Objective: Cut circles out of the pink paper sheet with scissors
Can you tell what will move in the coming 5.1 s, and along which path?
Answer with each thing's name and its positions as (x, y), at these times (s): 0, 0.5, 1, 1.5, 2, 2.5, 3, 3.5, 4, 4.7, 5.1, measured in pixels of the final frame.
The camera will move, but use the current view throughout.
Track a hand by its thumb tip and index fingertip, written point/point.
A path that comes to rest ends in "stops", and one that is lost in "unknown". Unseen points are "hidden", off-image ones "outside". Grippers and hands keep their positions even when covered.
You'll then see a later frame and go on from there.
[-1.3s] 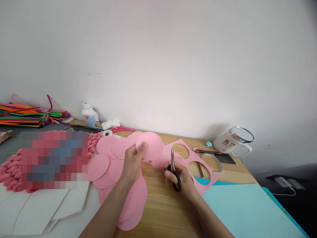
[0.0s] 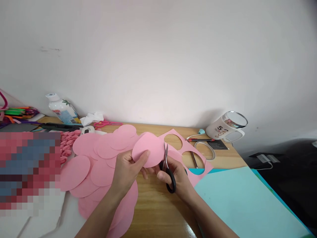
pink paper sheet with cut-out holes: (180, 154) (179, 153) (180, 153) (177, 152) (177, 154) (177, 153) (176, 153) (164, 151) (166, 150) (149, 141) (145, 141)
pink paper circle: (148, 151) (149, 152) (149, 152) (147, 153) (147, 153) (147, 154) (147, 154) (107, 143) (107, 147) stops
left hand: (151, 155)/(151, 164) (150, 156)/(146, 169) (149, 156)/(144, 169) (149, 155)/(142, 170) (149, 155)/(140, 169) (147, 156)/(140, 170) (148, 156)/(139, 171) (111, 144)/(113, 145) (150, 155)/(140, 167) (150, 151)/(155, 153) (152, 153)/(153, 151)
right hand: (157, 175)/(160, 173) (157, 173)/(162, 172) (158, 174)/(161, 172) (158, 175)/(163, 174) (157, 178)/(161, 175) (157, 178)/(162, 174) (156, 177)/(162, 175) (159, 165)/(162, 166) (160, 169)/(162, 166) (159, 183)/(156, 175) (157, 177)/(158, 173)

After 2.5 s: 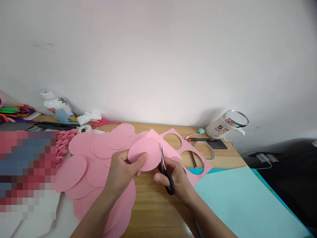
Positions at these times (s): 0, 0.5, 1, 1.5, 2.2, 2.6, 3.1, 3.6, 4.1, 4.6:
black-handled scissors: (164, 169) (164, 169) (169, 165) (170, 165) (163, 174) (163, 171) (165, 169) (164, 168) (171, 169) (163, 169)
pink paper sheet with cut-out holes: (176, 153) (175, 153) (162, 151) (164, 149) (147, 141) (143, 141) (147, 143) (147, 143) (141, 139) (146, 141)
pink paper circle: (145, 154) (145, 154) (104, 142) (104, 146) stops
left hand: (145, 156)/(137, 171) (146, 156)/(137, 171) (108, 143)/(110, 145) (149, 155)/(138, 167) (148, 151)/(153, 153) (150, 153)/(151, 151) (154, 159)/(154, 153) (154, 160)/(157, 158) (145, 151)/(147, 146) (146, 152)/(150, 145)
right hand: (154, 179)/(161, 175) (154, 178)/(160, 175) (157, 165)/(160, 167) (158, 170)/(160, 166) (156, 184)/(154, 176) (155, 178)/(156, 174) (154, 178)/(158, 168) (155, 174)/(158, 172) (166, 177)/(157, 167) (157, 181)/(157, 168)

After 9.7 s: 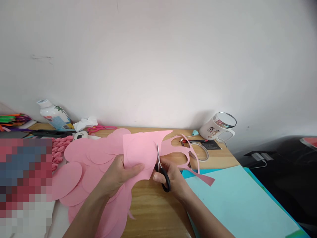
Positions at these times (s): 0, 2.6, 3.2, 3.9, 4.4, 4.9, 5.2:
right hand: (150, 178)/(154, 171) (156, 173)/(156, 172) (153, 173)/(155, 171) (153, 176)/(151, 173) stops

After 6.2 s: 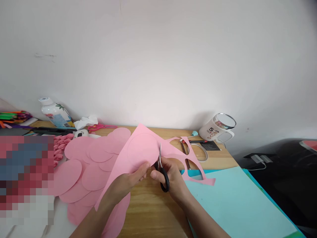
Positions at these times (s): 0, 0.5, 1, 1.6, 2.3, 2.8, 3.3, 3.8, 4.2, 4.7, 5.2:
black-handled scissors: (161, 169) (160, 169) (161, 168) (159, 169) (160, 169) (161, 169) (157, 171) (157, 171) (157, 170) (158, 171) (154, 176)
pink paper sheet with cut-out holes: (150, 148) (150, 148) (150, 148) (149, 149) (149, 150) (149, 149) (147, 151) (146, 151) (146, 151) (146, 150) (140, 146)
left hand: (148, 166)/(141, 181) (146, 162)/(139, 179) (145, 163)/(136, 177) (147, 162)/(139, 176) (146, 162)/(138, 175) (144, 160)/(135, 173) (145, 161)/(137, 175) (145, 162)/(137, 174) (145, 162)/(137, 174) (144, 160)/(135, 174) (141, 153)/(143, 160)
right hand: (150, 175)/(156, 173) (151, 174)/(154, 173) (150, 174)/(153, 172) (150, 175)/(151, 170) (150, 174)/(153, 171) (150, 171)/(153, 173) (147, 178)/(148, 171) (148, 178)/(150, 171) (148, 178)/(151, 173) (149, 177)/(151, 173) (146, 188)/(144, 179)

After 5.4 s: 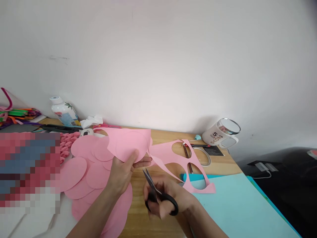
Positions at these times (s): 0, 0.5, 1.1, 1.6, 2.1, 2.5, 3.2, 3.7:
black-handled scissors: (156, 192) (170, 165) (156, 175) (159, 170) stops
pink paper sheet with cut-out holes: (142, 145) (143, 146) (144, 147) (149, 151) stops
left hand: (141, 150)/(142, 149) (144, 151)/(149, 149) (146, 153)/(148, 144) (151, 159)/(152, 159) (150, 158)/(150, 153) (149, 159)/(150, 158) (149, 157)/(151, 158) (149, 157)/(148, 155)
right hand: (165, 224)/(148, 204) (179, 158)/(160, 159) (153, 181)/(151, 176) (156, 177)/(153, 176) (155, 178)/(156, 177) (154, 177)/(155, 176) (154, 176)/(154, 177) (152, 177)/(153, 178)

